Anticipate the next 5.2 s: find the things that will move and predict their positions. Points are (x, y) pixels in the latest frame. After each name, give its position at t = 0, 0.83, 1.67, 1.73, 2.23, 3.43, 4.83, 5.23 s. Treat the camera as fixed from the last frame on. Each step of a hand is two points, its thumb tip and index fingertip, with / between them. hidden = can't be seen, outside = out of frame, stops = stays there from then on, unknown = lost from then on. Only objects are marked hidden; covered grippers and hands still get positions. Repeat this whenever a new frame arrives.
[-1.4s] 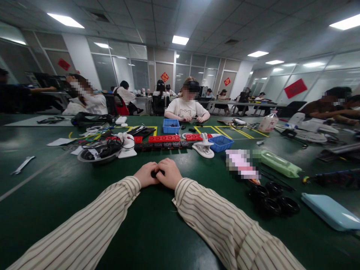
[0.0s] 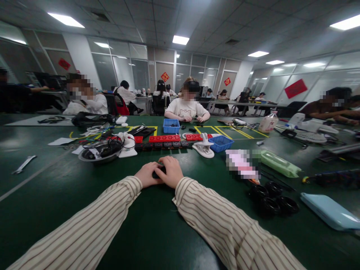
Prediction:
black plastic lens barrel: (156, 174) (156, 174) (157, 174) (157, 173) (160, 173) (160, 169) (163, 166) (164, 166)
left hand: (162, 180)/(163, 170) (160, 180)/(162, 169) (161, 177)/(162, 172) (162, 177)/(161, 169) (165, 176)/(161, 170) (162, 172)/(161, 168) stops
right hand: (156, 169)/(159, 164) (157, 173)/(156, 167) (160, 169)/(157, 167) (161, 167)/(159, 163) (162, 164)/(168, 164) (160, 165)/(160, 163) (161, 162)/(164, 158) (160, 163)/(165, 162)

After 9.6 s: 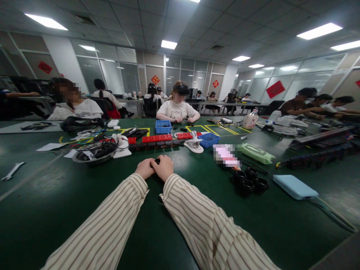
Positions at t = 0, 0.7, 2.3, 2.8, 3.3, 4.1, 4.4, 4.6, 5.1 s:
black plastic ring: (157, 160) (159, 159) (158, 163) (159, 163) (156, 166) (159, 163) (170, 156) (174, 154) (179, 159)
right hand: (153, 160)/(157, 160) (153, 159)/(159, 158) (159, 163)/(153, 158) (155, 165)/(158, 161) (159, 164)/(151, 165) (153, 165)/(156, 162) (167, 156)/(169, 154) (170, 154)/(175, 150) (178, 160)/(180, 157)

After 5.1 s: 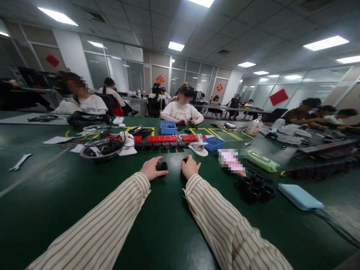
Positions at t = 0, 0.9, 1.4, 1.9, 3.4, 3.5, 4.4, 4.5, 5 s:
black plastic lens barrel: (162, 167) (262, 269) (268, 204) stops
black plastic ring: (185, 160) (187, 163) (187, 163) (186, 163) hidden hidden (270, 200) stops
left hand: (167, 171)/(162, 158) (159, 158)/(158, 153) (160, 158)/(158, 154) (163, 168)/(161, 161) stops
right hand: (184, 162)/(185, 159) (260, 269)/(250, 252) (265, 203)/(281, 207) (182, 168)/(187, 161) unknown

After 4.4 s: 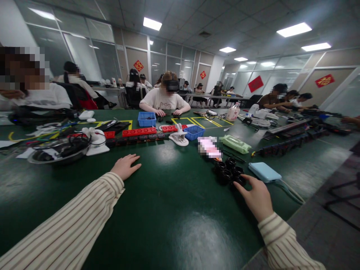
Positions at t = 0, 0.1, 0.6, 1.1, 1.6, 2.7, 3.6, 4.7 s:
black plastic lens barrel with ring: (220, 168) (220, 168) (220, 168) (217, 166) (128, 214) (131, 174) (134, 165) (136, 161)
right hand: (236, 181)/(242, 176) (235, 181)/(241, 177) (227, 166)/(229, 162) (215, 168)/(215, 165) (130, 221)/(132, 217) (130, 169)/(129, 170) (129, 167)/(132, 162) (134, 161)/(132, 158)

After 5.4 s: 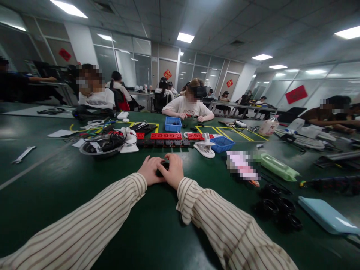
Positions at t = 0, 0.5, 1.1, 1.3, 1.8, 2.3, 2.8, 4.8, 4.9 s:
left hand: (166, 179)/(166, 163) (162, 176)/(162, 168) (166, 177)/(163, 166) (165, 176)/(162, 169) (164, 178)/(164, 166) (163, 177)/(163, 169) (164, 179)/(164, 166) (169, 180)/(165, 167) (169, 178)/(165, 169)
right hand: (158, 165)/(164, 159) (161, 167)/(161, 165) (160, 167)/(165, 161) (162, 166)/(163, 165) (161, 170)/(159, 163) (162, 169)/(160, 168) (159, 167)/(164, 162) unknown

